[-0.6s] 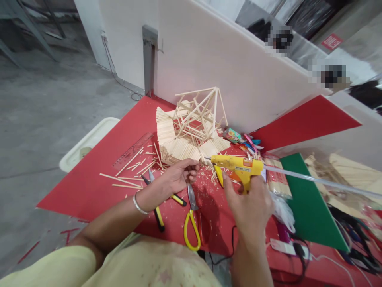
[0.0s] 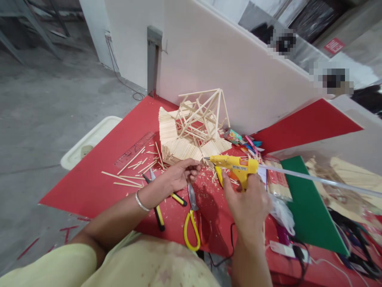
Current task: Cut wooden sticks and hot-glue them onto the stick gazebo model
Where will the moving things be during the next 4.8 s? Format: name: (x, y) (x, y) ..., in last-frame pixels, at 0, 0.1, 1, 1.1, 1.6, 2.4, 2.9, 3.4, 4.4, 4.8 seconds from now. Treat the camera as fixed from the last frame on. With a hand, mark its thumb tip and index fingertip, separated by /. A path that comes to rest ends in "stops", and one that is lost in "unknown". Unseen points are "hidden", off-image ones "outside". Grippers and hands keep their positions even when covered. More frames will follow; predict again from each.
yellow hot glue gun: (239, 167) (239, 167) (238, 167) (238, 166) (237, 161) (234, 158) (229, 155) (236, 161) (232, 156) (230, 156)
left hand: (199, 164)/(198, 166) (199, 164)/(198, 166) (199, 164)/(199, 166) (199, 164)/(199, 166) (200, 170)/(198, 172) stops
right hand: (225, 175)/(242, 180) (226, 174)/(242, 180) (225, 176)/(241, 178) (225, 175)/(242, 177) (230, 171)/(245, 167) (234, 169)/(243, 163) (231, 166)/(240, 162) (235, 171)/(245, 175) (233, 166)/(240, 163) (232, 166)/(238, 167)

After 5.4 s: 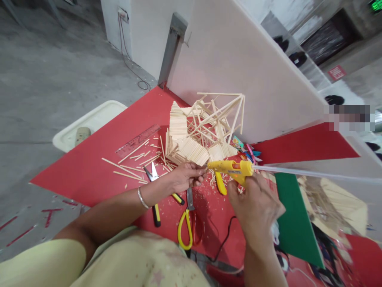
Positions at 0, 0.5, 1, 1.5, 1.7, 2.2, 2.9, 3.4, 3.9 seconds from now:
yellow hot glue gun: (236, 169) (240, 165) (245, 172) (245, 225) (225, 217) (230, 217) stops
right hand: (238, 181)/(243, 184) (240, 177)/(247, 175) (242, 183)/(252, 186) (233, 229)/(238, 236) (226, 230)/(229, 226) (213, 176)/(210, 174) (209, 167)/(205, 169) (210, 165)/(207, 167) (210, 164)/(207, 167)

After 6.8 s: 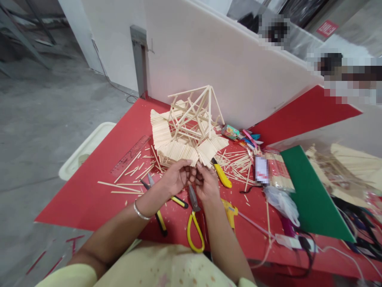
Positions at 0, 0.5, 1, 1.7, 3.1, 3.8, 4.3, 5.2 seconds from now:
left hand: (192, 162)/(194, 167) (195, 165)/(195, 170) (195, 165)/(195, 170) (194, 163)/(195, 167) (196, 197)/(204, 187) (191, 175)/(197, 168) (188, 178)/(193, 169) (185, 176)/(189, 168)
right hand: (197, 164)/(196, 166) (197, 163)/(196, 166) (197, 163)/(196, 166) (197, 164)/(196, 166) (223, 197)/(222, 188) (205, 188)/(205, 172) (200, 182)/(203, 165) (198, 181)/(204, 162)

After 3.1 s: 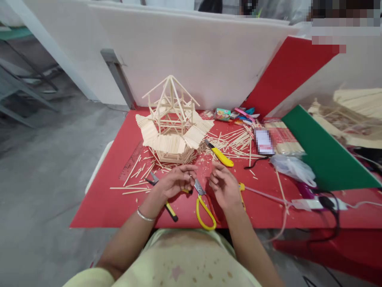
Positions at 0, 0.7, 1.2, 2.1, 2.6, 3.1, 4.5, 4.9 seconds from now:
left hand: (191, 179)/(197, 169) (182, 161)/(187, 154) (180, 164)/(184, 155) (178, 163)/(180, 156) (178, 163)/(181, 155) (178, 163)/(180, 156) (186, 162)/(187, 163) (187, 162)/(188, 166)
right hand: (215, 172)/(214, 165) (195, 168)/(192, 154) (190, 164)/(190, 149) (189, 163)/(189, 146) (188, 163)/(189, 145) (188, 164)/(189, 147) (193, 166)/(187, 163) (192, 167)/(187, 163)

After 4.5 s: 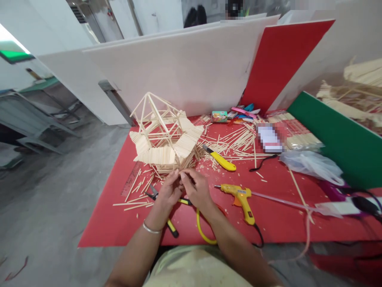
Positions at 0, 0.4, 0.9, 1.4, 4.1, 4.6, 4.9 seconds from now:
short wooden stick: hidden hidden hidden hidden (141, 196) (168, 184) (167, 188)
left hand: (179, 171)/(181, 173) (180, 172)/(182, 175) (181, 171)/(184, 176) (165, 184)/(166, 185) (139, 196)/(145, 194) (166, 187)/(169, 183) (161, 179)/(164, 182)
right hand: (183, 175)/(178, 173) (182, 176)/(178, 173) (185, 174)/(180, 170) (191, 202)/(187, 194) (178, 180)/(182, 183) (171, 189)/(174, 187) (173, 193)/(171, 192)

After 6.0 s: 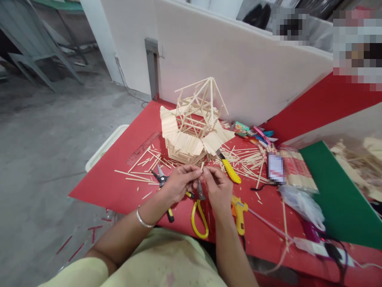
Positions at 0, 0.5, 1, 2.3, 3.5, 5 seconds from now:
yellow and red handled scissors: (199, 204) (199, 204) (199, 204) (205, 217) (197, 221) (204, 220)
short wooden stick: (202, 167) (203, 164) (203, 165) (190, 191) (183, 197) (188, 197)
left hand: (202, 171)/(201, 173) (203, 169)/(203, 173) (202, 169)/(200, 171) (191, 192)/(194, 192) (184, 200)/(188, 204) (191, 201)/(193, 204)
right hand: (207, 171)/(203, 171) (206, 167)/(202, 166) (208, 173)/(204, 168) (200, 226)/(207, 207) (201, 224)/(197, 209) (207, 226)/(202, 207)

